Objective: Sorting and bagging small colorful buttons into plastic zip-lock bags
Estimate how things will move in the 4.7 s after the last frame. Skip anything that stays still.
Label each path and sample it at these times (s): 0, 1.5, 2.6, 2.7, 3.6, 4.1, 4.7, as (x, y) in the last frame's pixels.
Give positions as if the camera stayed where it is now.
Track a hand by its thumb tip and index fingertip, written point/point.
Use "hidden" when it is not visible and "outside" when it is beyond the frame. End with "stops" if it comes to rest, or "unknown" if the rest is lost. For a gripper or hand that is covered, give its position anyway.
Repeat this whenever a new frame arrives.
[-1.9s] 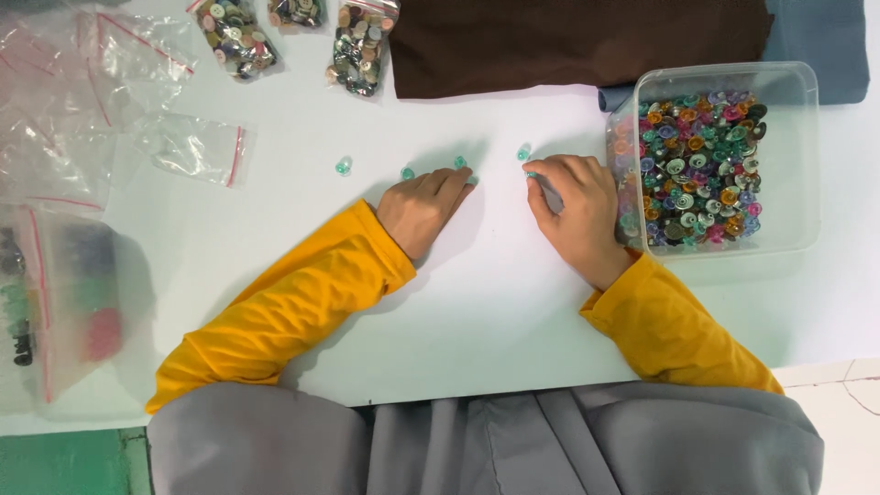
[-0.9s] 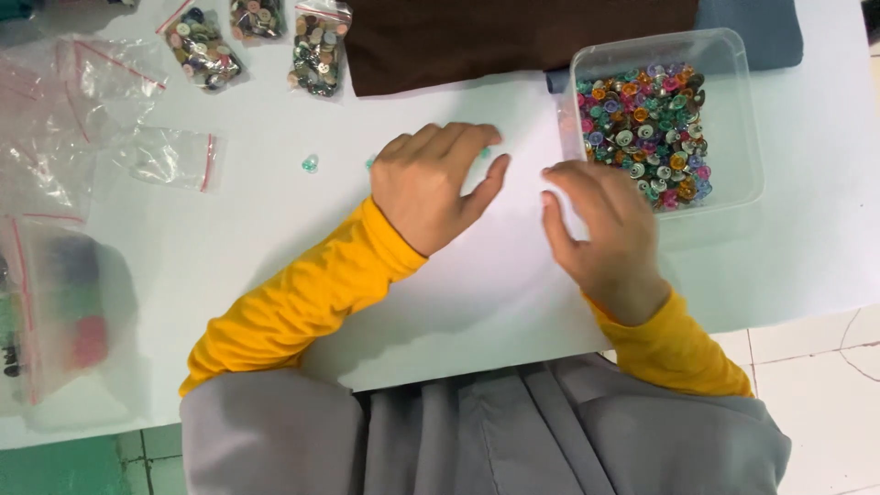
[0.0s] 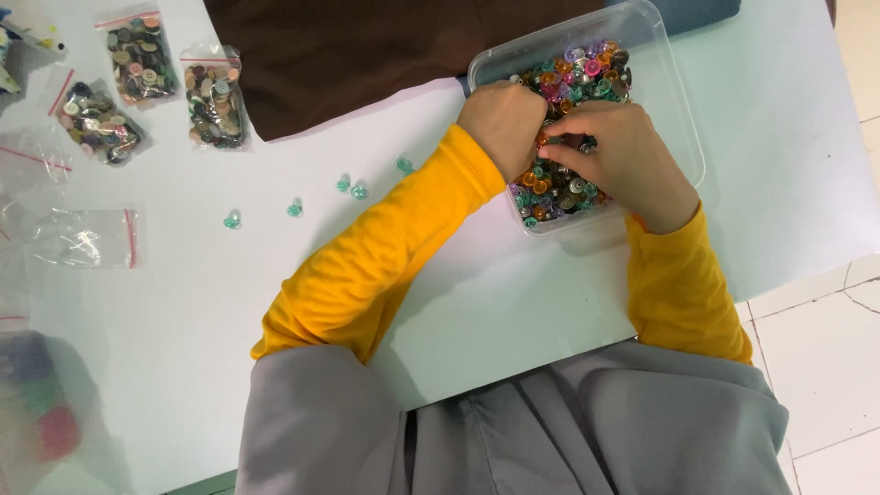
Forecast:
translucent teal button: hidden (310, 217) (304, 205) stops
left hand: (536, 143)/(522, 128) (243, 254)/(230, 245) (242, 234)/(227, 219) (241, 239)/(215, 221) (545, 194)/(551, 105) (530, 115)/(528, 94) (536, 115)/(552, 79)
right hand: (541, 153)/(545, 139) (280, 236)/(267, 221) (258, 229)/(252, 215) (255, 232)/(242, 218) (569, 183)/(578, 103) (579, 152)/(575, 122) (580, 152)/(586, 133)

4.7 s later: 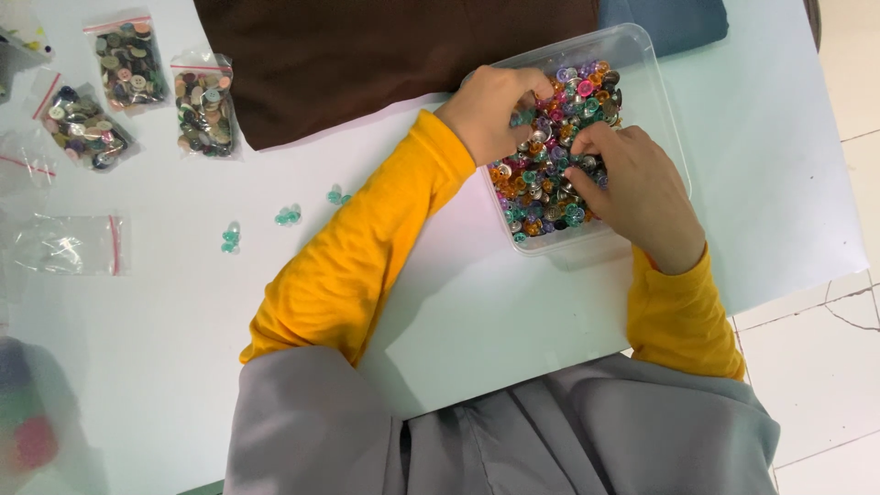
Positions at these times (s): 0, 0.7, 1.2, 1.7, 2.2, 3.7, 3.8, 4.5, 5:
small clear zip-lock bag: (72, 245) (72, 245) (72, 245) (72, 245) (72, 245) (59, 184) (76, 164) (132, 157) (113, 123)
translucent teal button: hidden (589, 137) (475, 187) (169, 276) (145, 261) hidden hidden hidden hidden
left hand: (531, 133)/(547, 98) (564, 108)/(587, 92) (375, 202)/(360, 203) (143, 271)/(135, 270) (173, 261)/(162, 254) (93, 233)/(84, 234) (114, 236)/(41, 214) (32, 237)/(55, 240) (44, 225)/(20, 245)
right hand: (573, 172)/(579, 153) (589, 146)/(585, 125) (482, 196)/(476, 165) (179, 279)/(159, 275) (155, 264)/(133, 254) (87, 215)/(77, 209) (103, 161)/(102, 167) (87, 128)/(106, 147) (64, 231)/(101, 228)

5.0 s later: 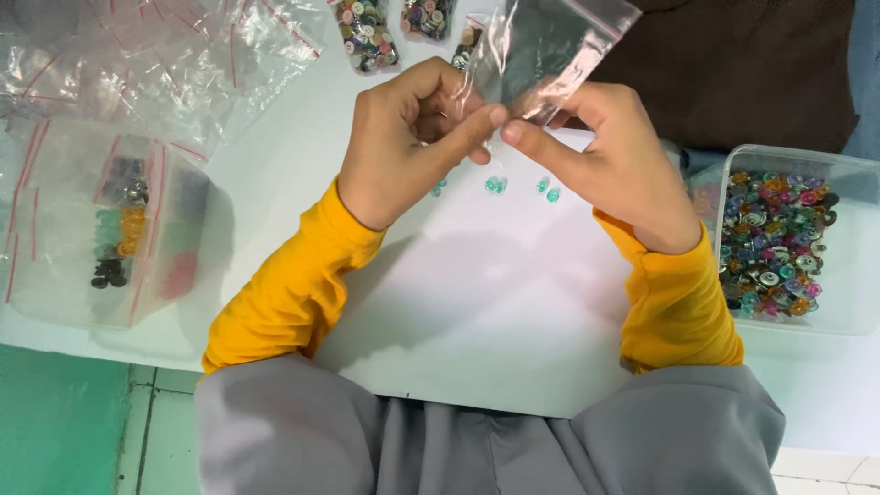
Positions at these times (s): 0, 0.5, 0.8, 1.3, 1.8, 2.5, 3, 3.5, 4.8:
small clear zip-lock bag: (547, 58) (502, 109) (512, 127) (474, 138) (464, 134) (481, 96) (478, 119) (446, 137) (384, 208)
left hand: (502, 116)/(464, 122) (459, 162)/(443, 159) (463, 176)/(445, 169) (486, 164)/(461, 109) (468, 124)/(450, 117) (511, 157)/(474, 43) (498, 149)/(474, 73) (461, 161)/(448, 86) (374, 192)/(418, 162)
right hand: (501, 127)/(508, 137) (486, 170)/(491, 151) (494, 176)/(492, 140) (501, 114)/(505, 123) (491, 149)/(499, 124) (497, 129)/(502, 86) (499, 115)/(500, 99) (502, 113)/(505, 81) (381, 173)/(369, 169)

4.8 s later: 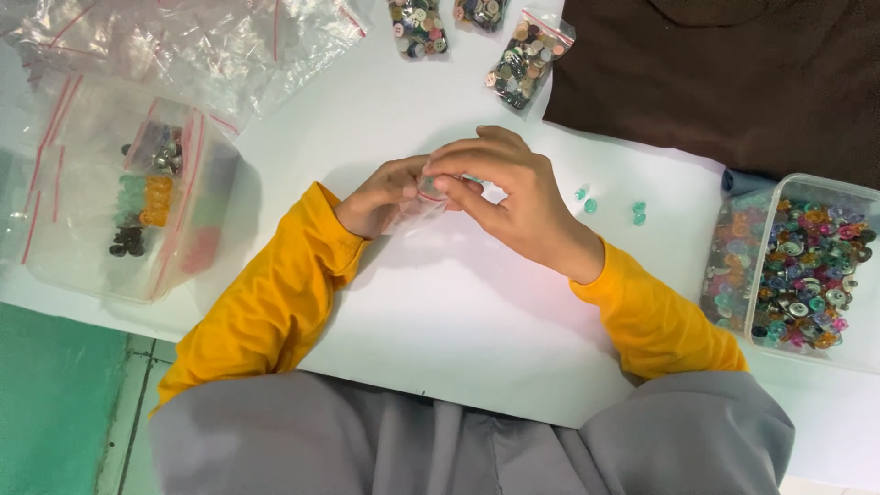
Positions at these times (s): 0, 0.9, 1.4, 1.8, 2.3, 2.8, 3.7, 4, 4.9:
small clear zip-lock bag: (418, 206) (438, 187) (485, 153) (477, 144) (490, 196) (474, 148) (550, 205) (521, 160) (453, 93)
translucent teal button: (639, 220) (639, 220) (639, 220) (639, 220) (639, 220) (639, 220) hidden hidden (583, 184)
left hand: (419, 192)/(463, 164) (425, 163)/(478, 159) (473, 121)/(532, 123) (455, 111)/(516, 108) (486, 170)/(539, 170) (447, 104)/(513, 105) (548, 178)/(600, 192) (508, 116)/(565, 120) (426, 51)/(486, 40)
right hand: (438, 176)/(426, 172) (508, 149)/(499, 131) (563, 153)/(556, 138) (543, 198)/(528, 196) (542, 183)/(537, 171) (595, 217)/(583, 197) (646, 200)/(636, 182) (648, 239)/(645, 202) (578, 186)/(581, 157)

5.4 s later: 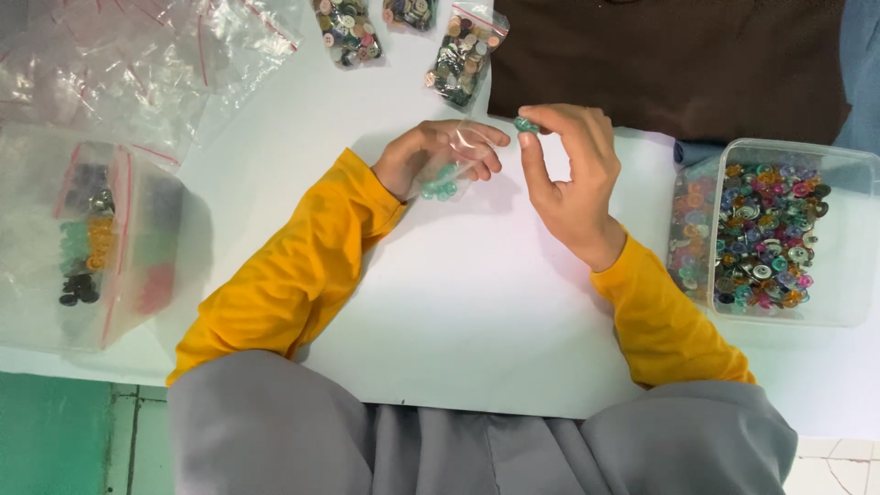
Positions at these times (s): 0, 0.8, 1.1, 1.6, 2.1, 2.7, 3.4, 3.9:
small clear zip-lock bag: (452, 162) (461, 160) (520, 119) (515, 122) (535, 118) (535, 117) (515, 126) (516, 131)
left hand: (445, 138)/(505, 134) (422, 124)/(506, 116) (468, 118)/(497, 117) (494, 155)/(490, 153) (509, 183)/(501, 162) (501, 170)/(496, 162) (502, 173)/(496, 172) (504, 181)/(495, 163)
right hand: (528, 131)/(522, 112) (477, 192)/(483, 160) (520, 148)/(515, 148) (510, 157)/(513, 146) (521, 156)/(527, 136) (525, 156)/(526, 136) (521, 154)/(526, 136) (514, 160)/(521, 144)

